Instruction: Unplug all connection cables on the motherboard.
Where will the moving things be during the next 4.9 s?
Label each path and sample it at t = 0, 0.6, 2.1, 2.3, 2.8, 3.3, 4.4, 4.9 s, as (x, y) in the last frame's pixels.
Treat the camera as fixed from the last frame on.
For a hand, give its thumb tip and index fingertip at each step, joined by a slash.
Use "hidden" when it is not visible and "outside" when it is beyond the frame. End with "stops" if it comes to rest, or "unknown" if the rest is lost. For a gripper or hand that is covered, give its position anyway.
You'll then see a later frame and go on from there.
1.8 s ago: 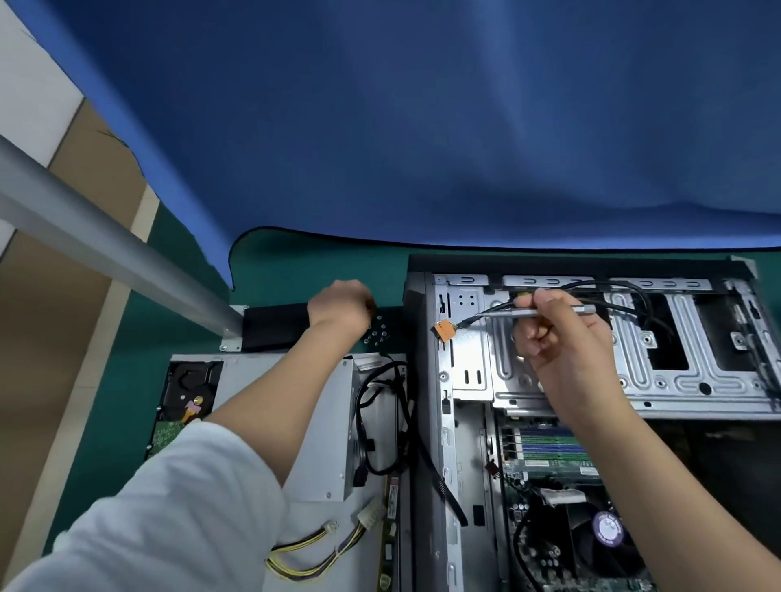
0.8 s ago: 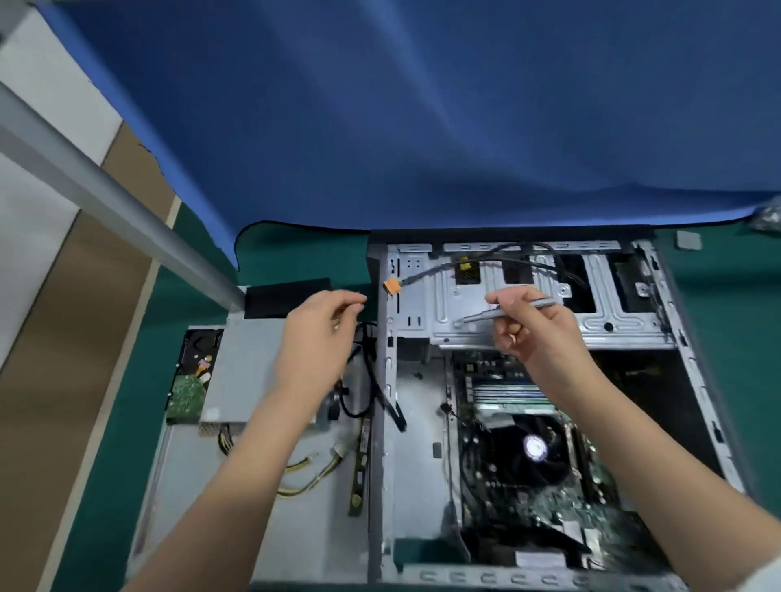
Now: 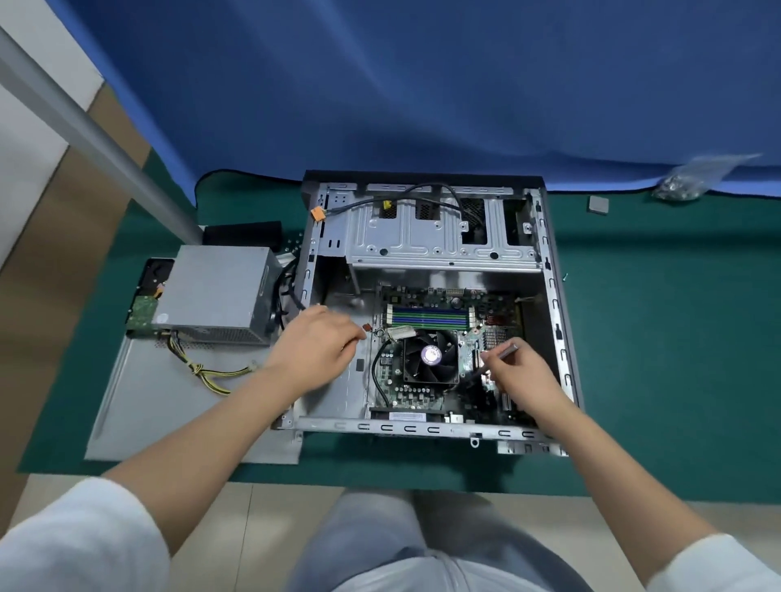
silver pen-style screwdriver: (498, 358) (490, 389) hidden hidden hidden hidden hidden hidden
right hand: (484, 351)/(487, 358) (481, 380)/(488, 390) (488, 402)/(504, 404) (493, 401)/(501, 409) (505, 385)/(508, 393) (504, 390)/(505, 396) (485, 406)/(473, 406) (513, 396)/(504, 401)

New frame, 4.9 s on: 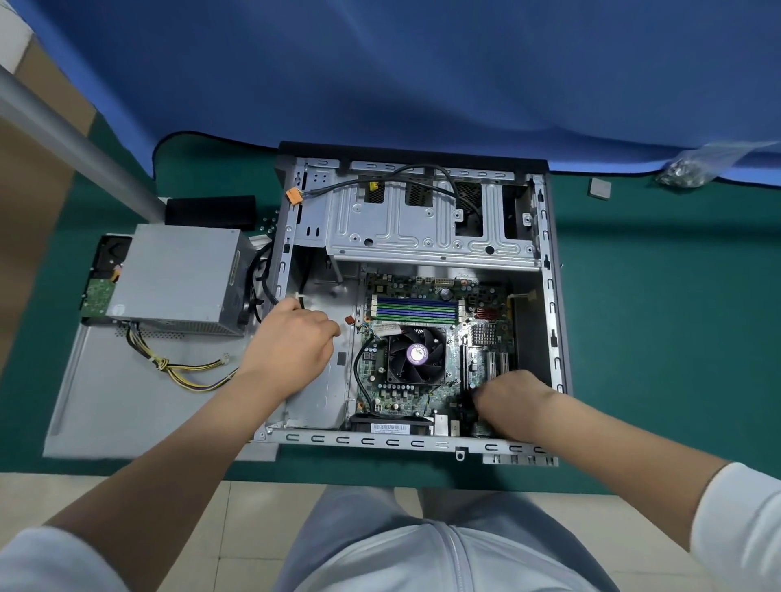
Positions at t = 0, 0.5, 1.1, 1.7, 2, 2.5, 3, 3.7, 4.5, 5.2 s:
right hand: (500, 399)/(490, 402) (486, 402)/(491, 406) (479, 402)/(484, 400) (464, 413)/(464, 410) (466, 394)/(458, 383) (467, 403)/(462, 395) (460, 400)/(463, 402) (463, 389)/(465, 395) (459, 390)/(467, 399) (467, 365)/(462, 371)

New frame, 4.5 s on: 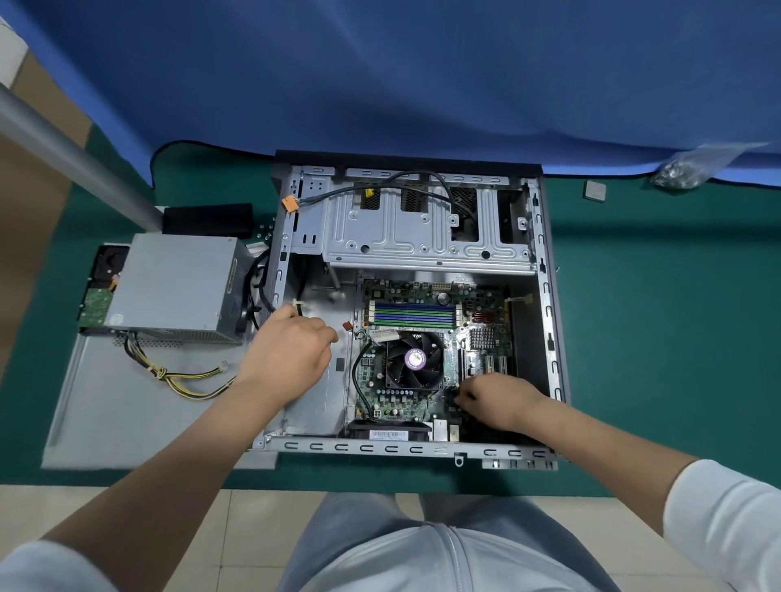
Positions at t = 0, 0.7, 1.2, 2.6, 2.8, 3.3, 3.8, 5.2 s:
silver pen-style screwdriver: hidden (469, 372) (463, 348) (347, 212) (346, 212) (348, 216) (360, 199) (411, 262)
left hand: (326, 336)/(334, 337) (329, 345)/(337, 342) (432, 350)/(437, 332) (251, 205)/(258, 205) (244, 212)/(256, 212) (241, 220)/(253, 224) (270, 198)/(277, 178) (382, 363)/(387, 320)
right hand: (458, 395)/(466, 404) (465, 370)/(460, 376) (478, 335)/(461, 337) (329, 205)/(334, 215) (326, 202)/(334, 216) (331, 212)/(331, 217) (358, 206)/(349, 192) (420, 383)/(426, 322)

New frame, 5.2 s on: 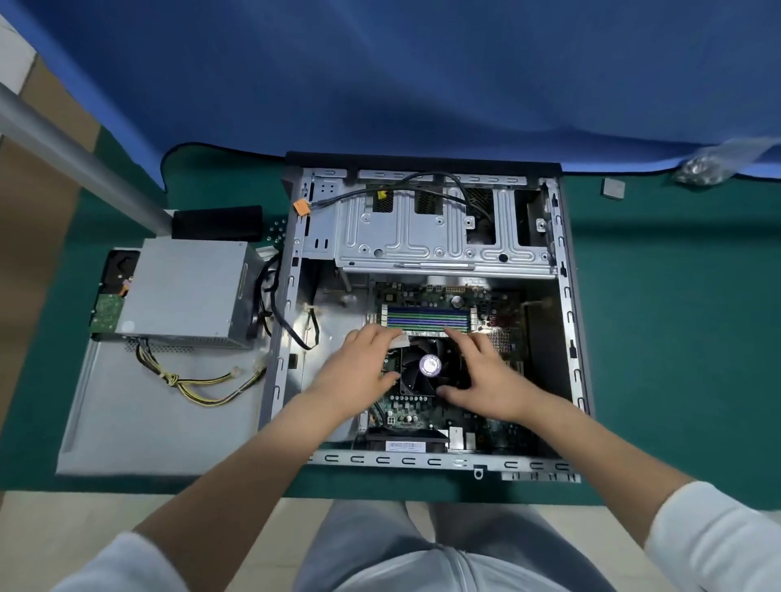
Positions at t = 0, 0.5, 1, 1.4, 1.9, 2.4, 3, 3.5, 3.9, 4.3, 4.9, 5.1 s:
green motherboard with CPU fan: (443, 365) (442, 366) (441, 353) (437, 344) (440, 343) (445, 344) (439, 350) (434, 357) (443, 349) stops
black fan cable with white connector: (399, 341) (399, 341) (399, 341) (399, 341) (399, 341) (396, 330) (395, 335) (375, 339) (360, 342) (346, 345) stops
left hand: (396, 369)/(401, 325) (373, 357)/(386, 330) (375, 354)/(378, 310) (371, 353)/(364, 299) (365, 357)/(358, 291) (387, 347)/(383, 332) (381, 347)/(380, 336) (394, 366)/(379, 362) (394, 405)/(389, 354) (367, 371)/(349, 363) (364, 398)/(367, 389) (364, 398)/(367, 388)
right hand: (436, 389)/(441, 327) (425, 400)/(438, 331) (423, 390)/(436, 316) (419, 375)/(432, 303) (420, 375)/(441, 305) (442, 351)/(441, 303) (411, 339)/(407, 321) (390, 324)/(371, 318) (446, 366)/(429, 349) (451, 405)/(431, 389) (460, 407)/(465, 394) (465, 415)/(461, 394)

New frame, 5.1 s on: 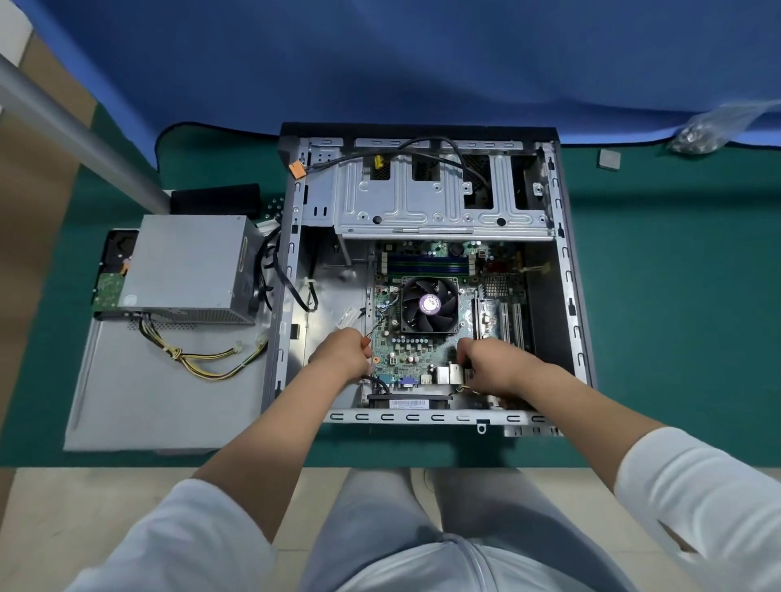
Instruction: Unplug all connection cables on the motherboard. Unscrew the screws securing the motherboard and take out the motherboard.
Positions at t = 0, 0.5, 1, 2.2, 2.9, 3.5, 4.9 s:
green motherboard with CPU fan: (444, 315) (438, 298) (438, 288) (450, 355) (451, 358) (393, 362) (291, 354)
left hand: (367, 369)/(370, 360) (364, 333)/(366, 328) (352, 320)/(360, 320) (425, 336)/(397, 249) (422, 353)/(425, 290) (351, 364)/(369, 267) (176, 314)/(194, 314)
right hand: (468, 382)/(463, 362) (457, 348)/(461, 331) (463, 316)/(468, 305) (457, 392)/(473, 363) (426, 347)/(425, 298) (347, 373)/(361, 273) (249, 375)/(251, 259)

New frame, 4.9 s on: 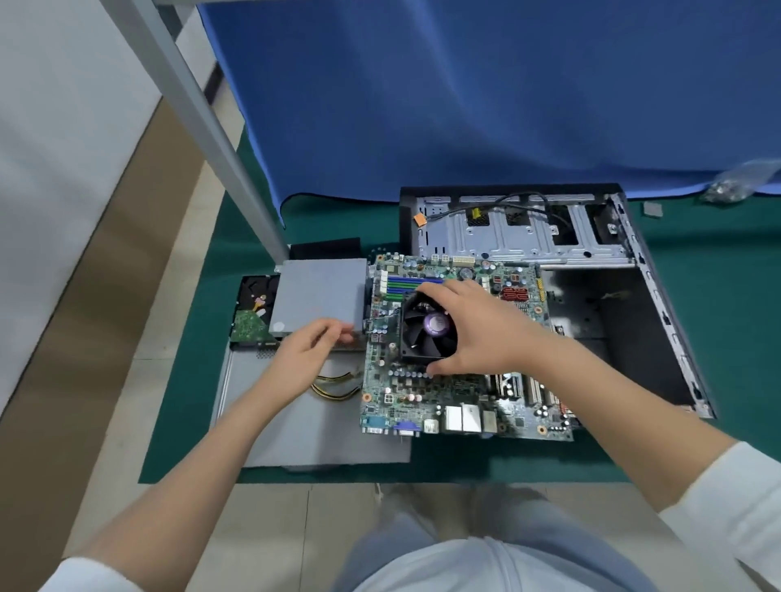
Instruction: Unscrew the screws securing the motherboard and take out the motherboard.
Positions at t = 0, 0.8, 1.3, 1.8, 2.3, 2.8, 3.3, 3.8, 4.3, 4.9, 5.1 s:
green motherboard with CPU fan: (461, 348) (457, 346) (461, 349) (443, 364) (390, 429) (326, 452) (323, 447) (325, 427) stops
yellow and black power cable bundle: (330, 385) (322, 375) (306, 308) (299, 308) (297, 311) (300, 315) (312, 322) (316, 332) (339, 340) (336, 355) (337, 352)
left hand: (344, 328)/(356, 328) (341, 386)/(335, 383) (324, 314)/(323, 318) (309, 298)/(314, 307) (310, 302)/(302, 319) (311, 319)/(285, 327) (322, 330)/(295, 342) (322, 343)/(303, 362) (319, 360)/(334, 354) (314, 462)/(330, 375) (311, 455)/(322, 383)
right hand: (421, 369)/(415, 279) (425, 369)/(417, 281) (432, 377)/(427, 286) (401, 405)/(366, 306) (340, 470)/(305, 384) (273, 486)/(260, 400) (280, 459)/(288, 376) (302, 459)/(295, 389) (316, 349)/(323, 360) (344, 328)/(349, 343) (345, 323)/(351, 340)

